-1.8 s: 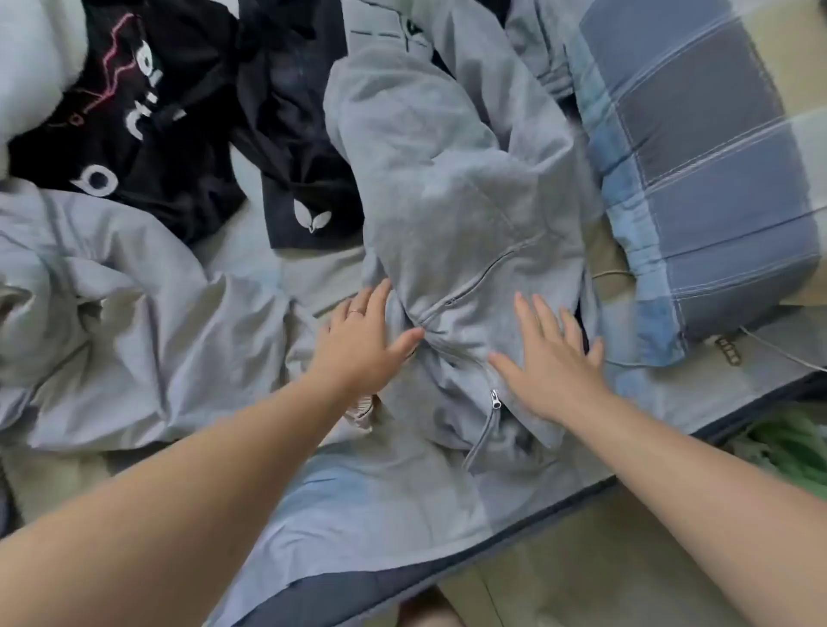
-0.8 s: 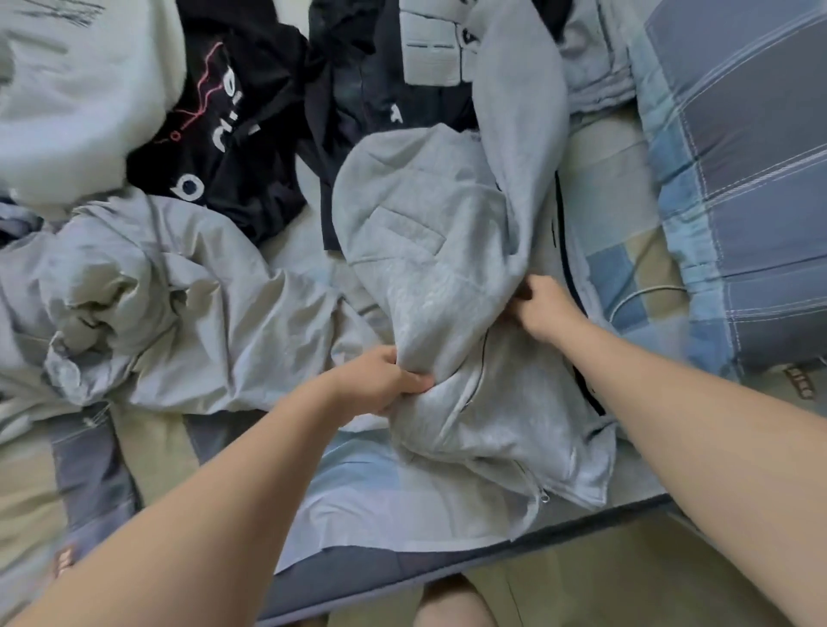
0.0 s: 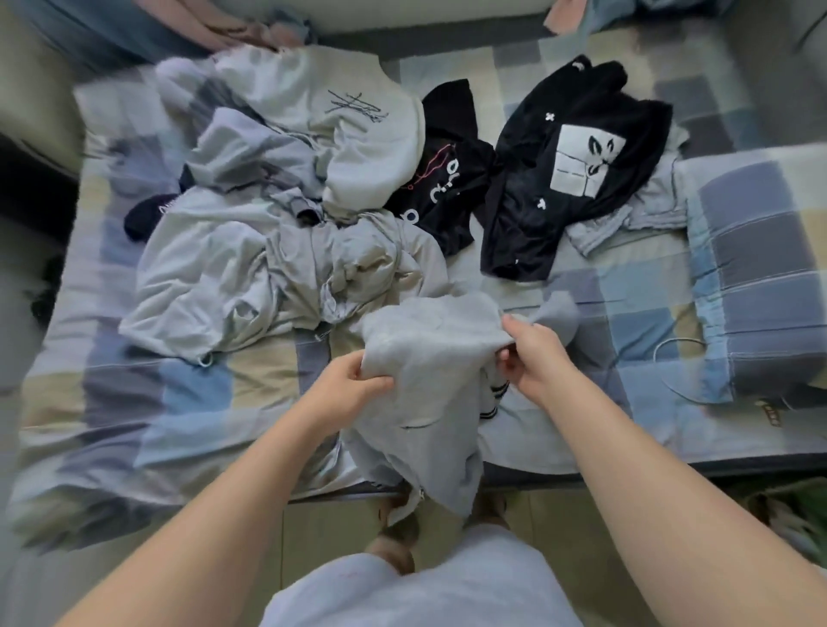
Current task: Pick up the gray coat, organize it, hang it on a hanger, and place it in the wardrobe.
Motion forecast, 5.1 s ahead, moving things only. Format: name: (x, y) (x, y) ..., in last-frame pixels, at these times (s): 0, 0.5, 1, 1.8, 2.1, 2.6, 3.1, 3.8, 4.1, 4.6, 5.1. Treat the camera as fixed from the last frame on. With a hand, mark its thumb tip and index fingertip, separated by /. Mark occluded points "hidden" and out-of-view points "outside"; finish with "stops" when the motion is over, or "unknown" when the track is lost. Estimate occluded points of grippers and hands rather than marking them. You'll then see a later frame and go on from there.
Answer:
gray zip-up jacket: (430, 388) (266, 353) (321, 325) (272, 339) (346, 368) (329, 436) (306, 320) (285, 363) (237, 378) (324, 337) (400, 295)
left hand: (391, 384)/(398, 367) (237, 268)/(233, 249) (312, 241)/(311, 173) outside (235, 55)/(270, 79) (364, 373)/(363, 201) (254, 194)/(241, 131) (261, 61)/(280, 64) outside/(253, 3) (268, 75)/(262, 91) (435, 303)/(413, 288)
right hand: (503, 319)/(498, 325) (339, 161)/(326, 202) unknown

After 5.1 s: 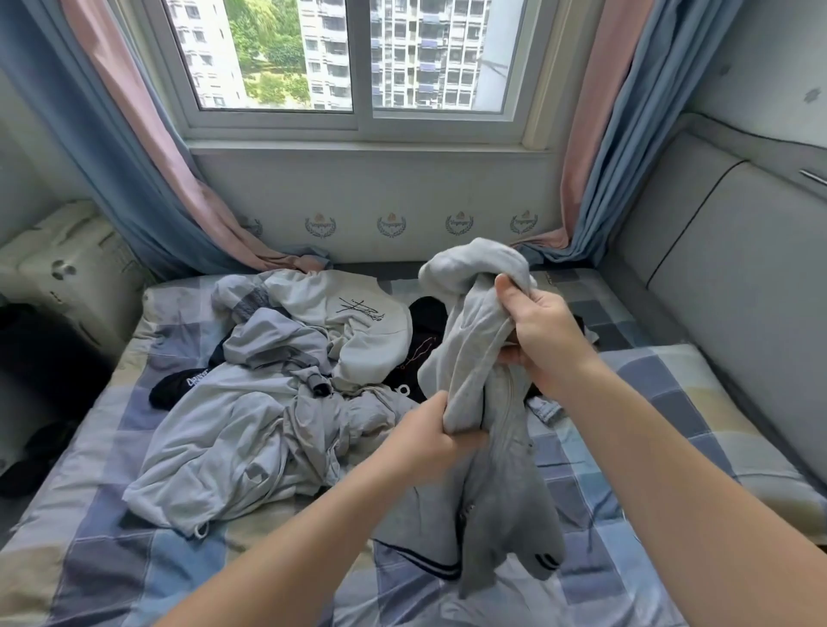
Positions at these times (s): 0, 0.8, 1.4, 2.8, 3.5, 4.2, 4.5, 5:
gray zip-up jacket: (481, 420) (425, 453) (439, 447) (415, 503) (429, 501) (447, 498) (448, 500) (487, 495)
left hand: (485, 431)/(469, 425) (437, 312)/(442, 332) (431, 372)/(405, 353) (427, 357)/(424, 378) (375, 400)/(365, 404) (369, 427)/(389, 432) (386, 404)/(394, 435) (416, 433)/(414, 445)
right hand: (495, 274)/(477, 301) (419, 440)/(442, 389) (484, 327)/(474, 354) (415, 403)/(420, 383) (514, 414)/(501, 406) (543, 404)/(525, 417) (563, 400)/(522, 392) (590, 447)/(580, 413)

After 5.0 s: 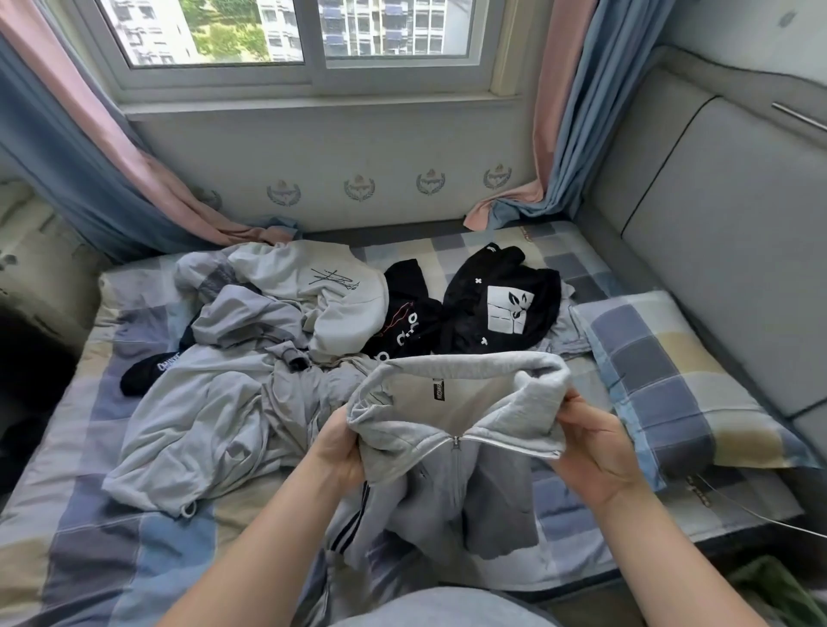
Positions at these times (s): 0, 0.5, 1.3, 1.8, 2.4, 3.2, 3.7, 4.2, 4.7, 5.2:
gray zip-up jacket: (450, 459) (536, 450) (592, 480) (544, 626) outside hidden hidden hidden hidden hidden
left hand: (380, 403)/(376, 415) (484, 410)/(486, 424) (559, 384)/(568, 399) (585, 518)/(602, 552) outside unknown
right hand: (547, 405)/(538, 371) (622, 389)/(611, 346) (668, 495)/(631, 491) outside unknown

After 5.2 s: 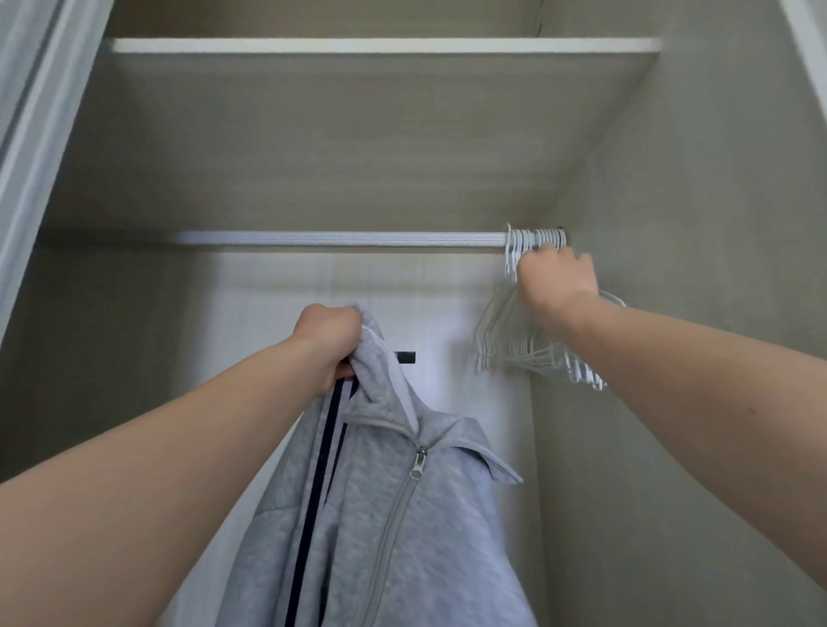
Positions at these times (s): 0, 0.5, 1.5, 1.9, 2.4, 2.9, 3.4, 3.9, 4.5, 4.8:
gray zip-up jacket: (381, 491) (329, 526) outside hidden hidden hidden hidden hidden hidden hidden
white wire hanger: (507, 310) (472, 308) hidden hidden hidden hidden hidden hidden hidden hidden
left hand: (355, 328)/(360, 325) (313, 334)/(315, 344) (468, 492)/(442, 520) unknown
right hand: (546, 274)/(537, 261) (512, 284)/(505, 297) unknown

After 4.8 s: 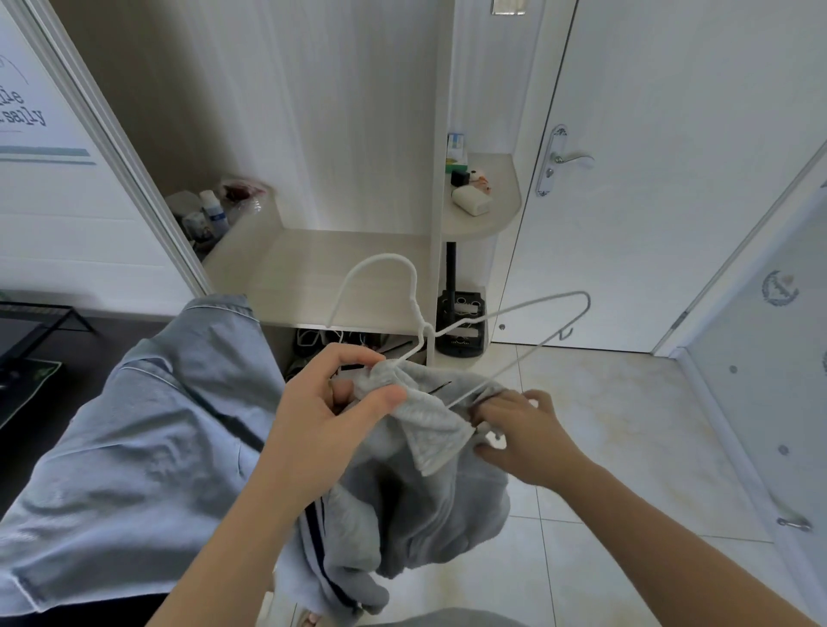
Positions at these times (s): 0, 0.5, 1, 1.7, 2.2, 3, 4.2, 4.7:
gray zip-up jacket: (413, 485) (410, 477) (396, 478) (394, 464) (437, 470) (461, 458) (472, 469) (478, 462)
white wire hanger: (442, 352) (404, 355) (383, 353) (384, 383) (452, 328) (464, 388) (449, 345) (466, 334)
left hand: (401, 391)/(386, 369) (332, 423)/(347, 374) (298, 420)/(323, 380) (333, 421)/(360, 408) (398, 345)/(412, 338) (369, 285)/(387, 278) (414, 335)/(408, 340) (434, 317)/(431, 321)
right hand: (475, 444)/(480, 435) (533, 384)/(546, 377) (533, 357)/(560, 344) (537, 331)/(521, 327) (458, 339)/(471, 333) (456, 386)/(449, 402) (526, 357)/(509, 341) (527, 396)/(531, 422)

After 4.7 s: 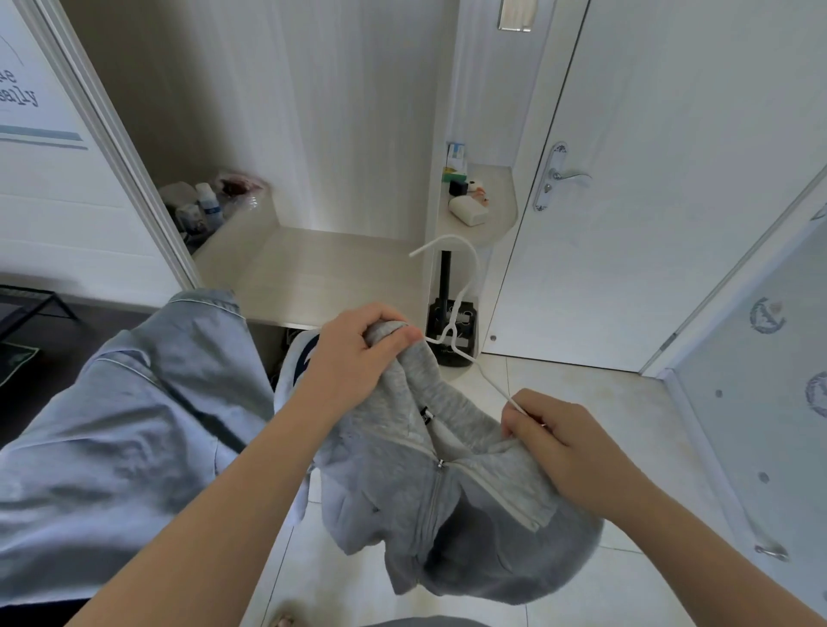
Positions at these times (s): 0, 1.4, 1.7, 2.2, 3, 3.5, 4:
gray zip-up jacket: (452, 478) (251, 216) (173, 49) outside outside outside outside
white wire hanger: (448, 346) (270, 34) outside outside outside outside outside
left hand: (417, 327)/(414, 331) (267, 204)/(266, 205) (187, 25)/(176, 34) outside outside outside outside
right hand: (506, 412)/(509, 440) (262, 49)/(263, 73) outside outside outside outside outside

